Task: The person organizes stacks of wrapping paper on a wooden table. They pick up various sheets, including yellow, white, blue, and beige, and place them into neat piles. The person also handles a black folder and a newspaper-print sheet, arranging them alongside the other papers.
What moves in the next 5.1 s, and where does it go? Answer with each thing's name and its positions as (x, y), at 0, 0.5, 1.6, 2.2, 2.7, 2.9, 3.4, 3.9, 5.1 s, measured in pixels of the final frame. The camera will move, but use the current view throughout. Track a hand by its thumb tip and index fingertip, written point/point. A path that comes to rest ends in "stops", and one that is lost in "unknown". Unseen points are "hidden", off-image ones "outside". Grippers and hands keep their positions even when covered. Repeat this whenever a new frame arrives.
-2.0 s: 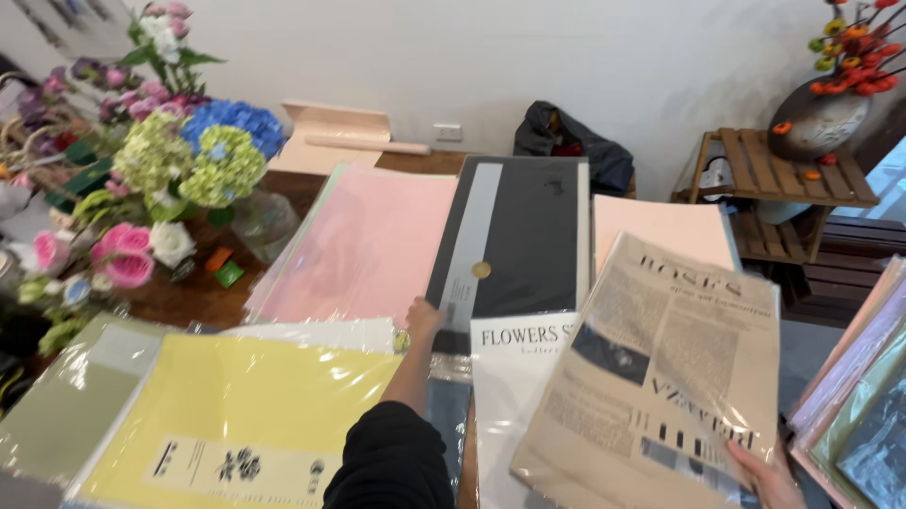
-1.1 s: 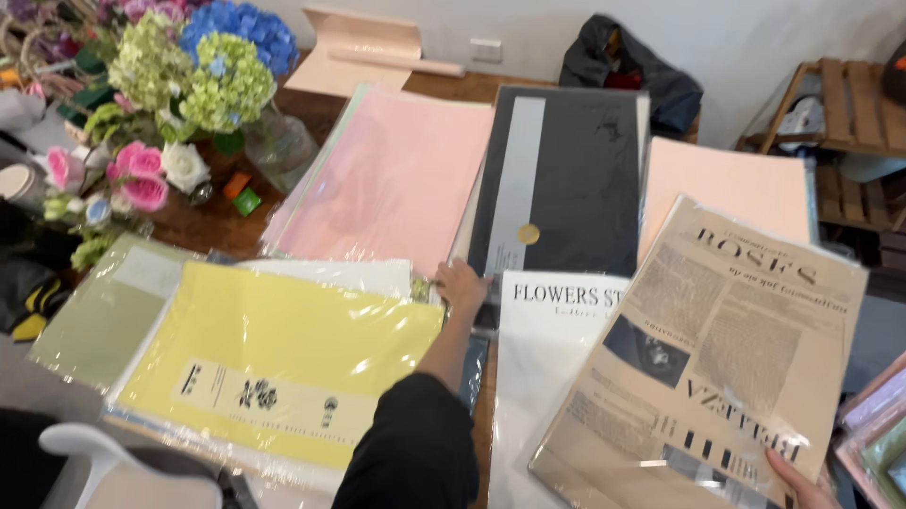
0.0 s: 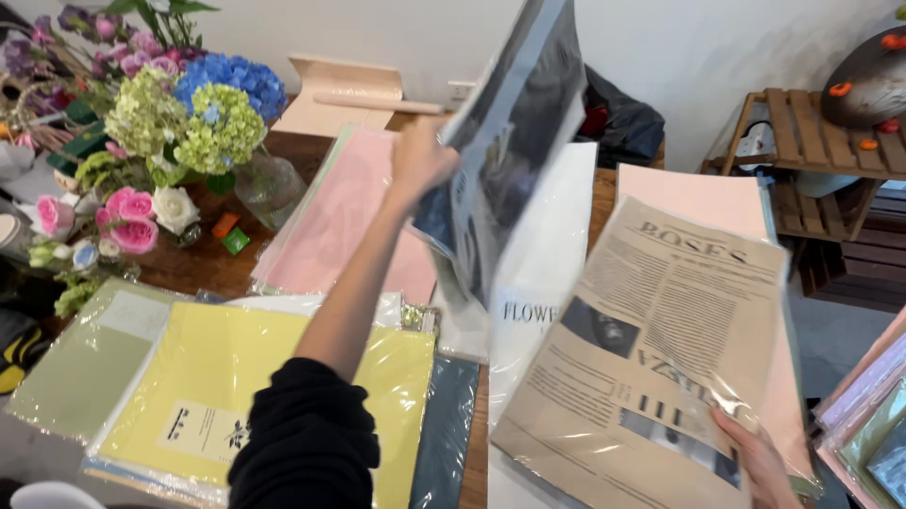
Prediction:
newspaper-print wrapping paper pack: (654, 351) (527, 350) (513, 416) (516, 376) hidden hidden hidden hidden hidden
black wrapping paper pack with gold seal: (507, 141) (543, 133) (545, 273) (532, 241) (544, 244) stops
white Flowers Studio paper pack: (521, 361) (521, 361) (521, 361) (586, 430) (598, 480) outside outside outside outside
left hand: (447, 161)/(463, 140) (462, 220)/(453, 216) (457, 314)/(441, 288) (459, 303)/(443, 265) (497, 441)/(481, 419) (496, 458)/(491, 438) outside outside outside
right hand: (718, 413)/(709, 411) (588, 331)/(589, 319) (599, 324)/(629, 310) (624, 312)/(635, 301) (659, 467)/(670, 466) (681, 459)/(702, 448) outside outside outside

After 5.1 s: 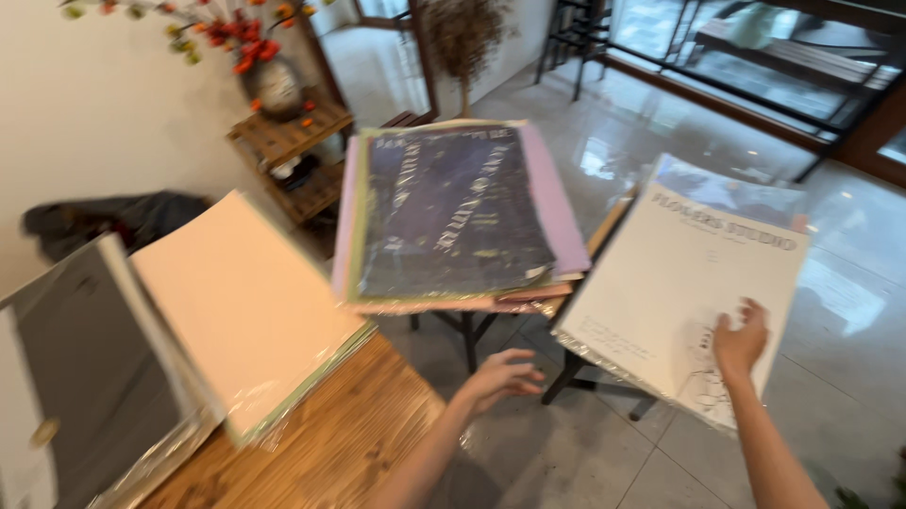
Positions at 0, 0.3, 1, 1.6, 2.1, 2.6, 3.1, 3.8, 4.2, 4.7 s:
white Flowers Studio paper pack: (687, 290) (645, 302) hidden hidden hidden hidden hidden hidden hidden hidden
yellow wrapping paper pack: outside outside outside outside outside outside (162, 484) stops
left hand: (534, 372)/(538, 360) (300, 467)/(299, 452) outside outside outside outside outside outside outside outside
right hand: (728, 314)/(746, 297) (442, 406)/(429, 399) outside outside outside (113, 440)/(124, 446) (166, 326)/(145, 313) outside outside outside

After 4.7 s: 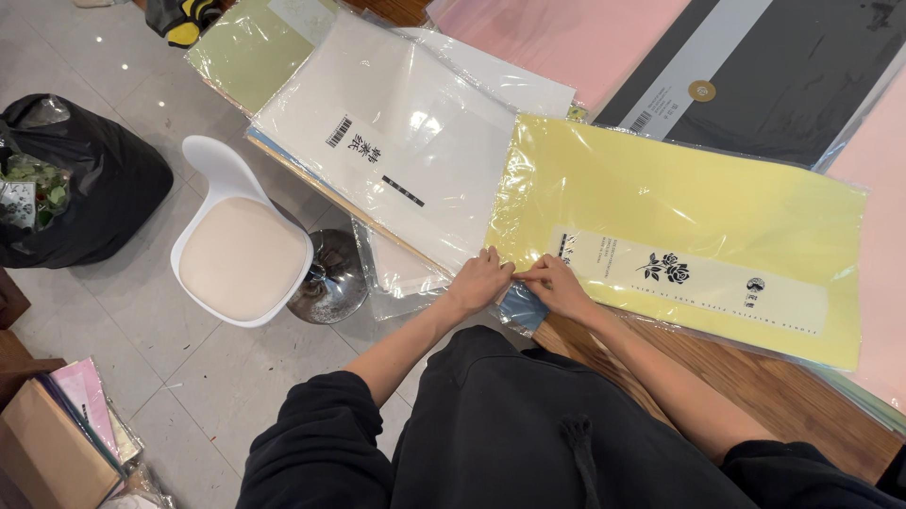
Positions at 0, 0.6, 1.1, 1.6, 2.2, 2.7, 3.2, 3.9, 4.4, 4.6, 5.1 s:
yellow wrapping paper pack: (679, 233) (678, 235) (682, 231) (690, 237) (677, 231) (652, 219) (648, 221) stops
left hand: (513, 282)/(510, 271) (525, 275)/(518, 280) (517, 275)/(514, 279) (516, 269)/(515, 271) (478, 251)/(481, 217) (473, 225)/(482, 221) (471, 237)/(484, 237) (465, 231)/(484, 225) stops
right hand: (524, 286)/(512, 282) (522, 285)/(516, 280) (524, 285)/(517, 279) (527, 286)/(517, 280) (497, 268)/(496, 250) (473, 247)/(504, 241) (478, 248)/(498, 257) (492, 248)/(496, 250) (480, 244)/(497, 249) (487, 246)/(496, 249) (493, 247)/(495, 247)

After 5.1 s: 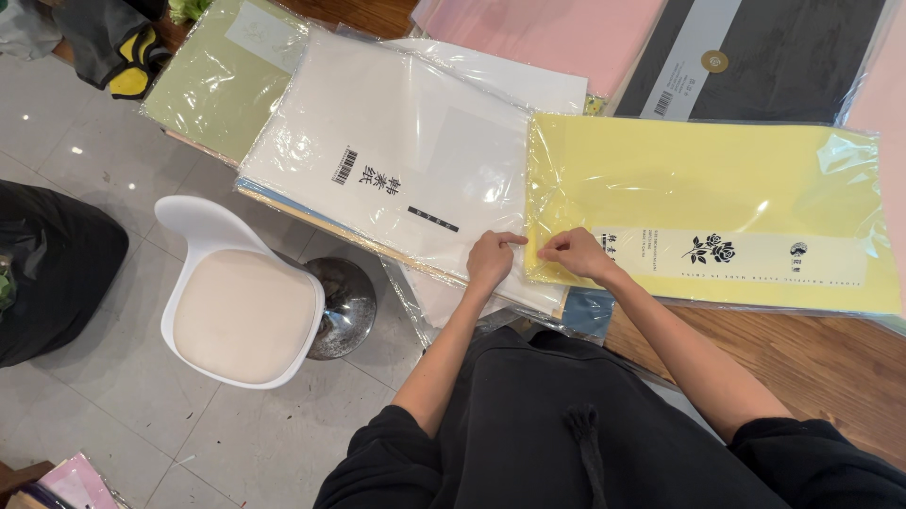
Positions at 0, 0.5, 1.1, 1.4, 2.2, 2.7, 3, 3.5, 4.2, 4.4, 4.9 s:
yellow wrapping paper pack: (711, 212) (721, 206) (766, 188) (800, 188) (891, 199) outside hidden outside outside outside outside
white paper pack with Chinese lettering and barcode: (396, 163) (396, 163) (396, 163) (396, 163) (396, 163) (396, 163) (396, 163) (396, 163) (396, 163) (396, 163) (438, 186)
left hand: (504, 247)/(530, 245) (520, 254)/(539, 251) (535, 255)/(534, 254) (530, 278)/(539, 262) (535, 248)/(519, 209) (618, 206)/(619, 210) (772, 205)/(769, 171) (707, 210)/(708, 193) (530, 210)/(534, 202) (445, 230)/(424, 221) (408, 236)/(373, 243)
right hand: (540, 259)/(539, 258) (551, 266)/(542, 256) (556, 269)/(543, 259) (540, 282)/(530, 250) (602, 289)/(612, 307) (684, 278)/(685, 282) (872, 240)/(873, 217) outside outside (724, 232)/(721, 207) (571, 236)/(584, 241)

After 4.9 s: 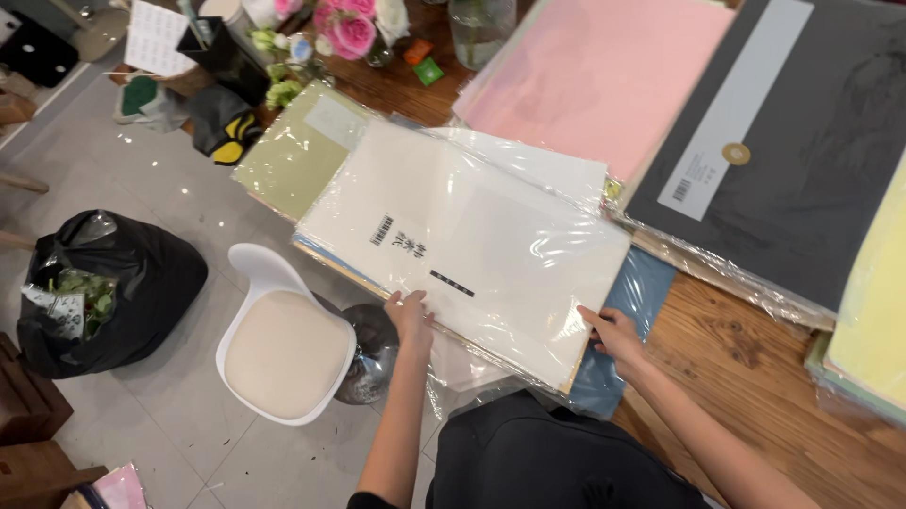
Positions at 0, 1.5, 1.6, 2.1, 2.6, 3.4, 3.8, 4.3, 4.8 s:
white paper pack with Chinese lettering and barcode: (464, 252) (500, 241) (515, 232) (561, 274) (489, 254) (534, 246) (448, 223) (689, 260) (685, 267)
left hand: (428, 295)/(397, 298) (432, 241)/(426, 251) (455, 254)/(452, 268) (441, 288)/(430, 305) (376, 285)/(385, 267) (431, 265)/(437, 263) (305, 247)/(310, 226) (500, 295)/(480, 294) (528, 328)/(502, 318)
right hand: (579, 310)/(597, 317) (609, 305)/(608, 330) (653, 286)/(639, 295) (721, 321)/(715, 324) (644, 310)/(638, 309) (678, 318)/(671, 314) (642, 277)/(643, 276) (821, 241)/(845, 222) (567, 348)/(582, 302)

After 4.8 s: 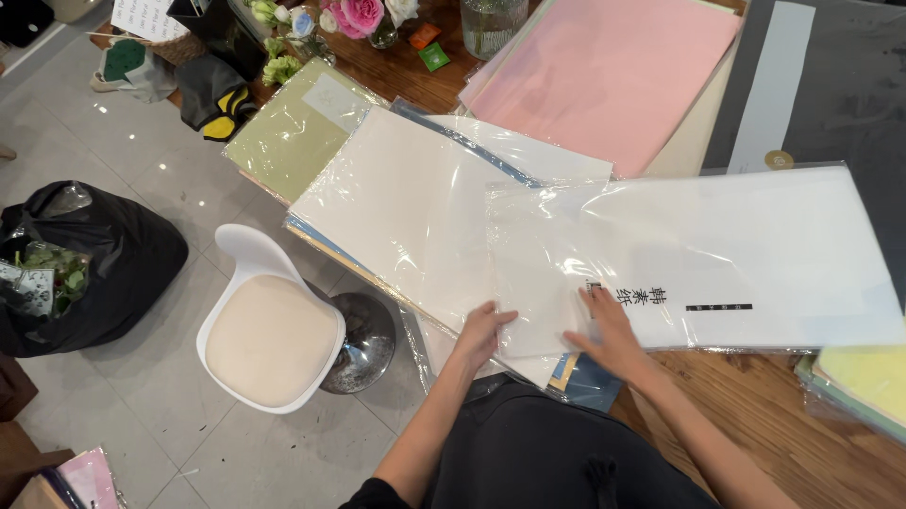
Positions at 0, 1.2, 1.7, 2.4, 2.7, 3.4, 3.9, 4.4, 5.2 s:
left hand: (527, 317)/(499, 306) (545, 323)/(529, 305) (540, 324)/(516, 309) (512, 307)/(497, 300) (490, 309)/(477, 306) (497, 323)/(490, 320) (503, 330)/(491, 313) (503, 333)/(493, 315) (503, 330)/(502, 322)
right hand: (564, 338)/(581, 293) (559, 350)/(570, 308) stops

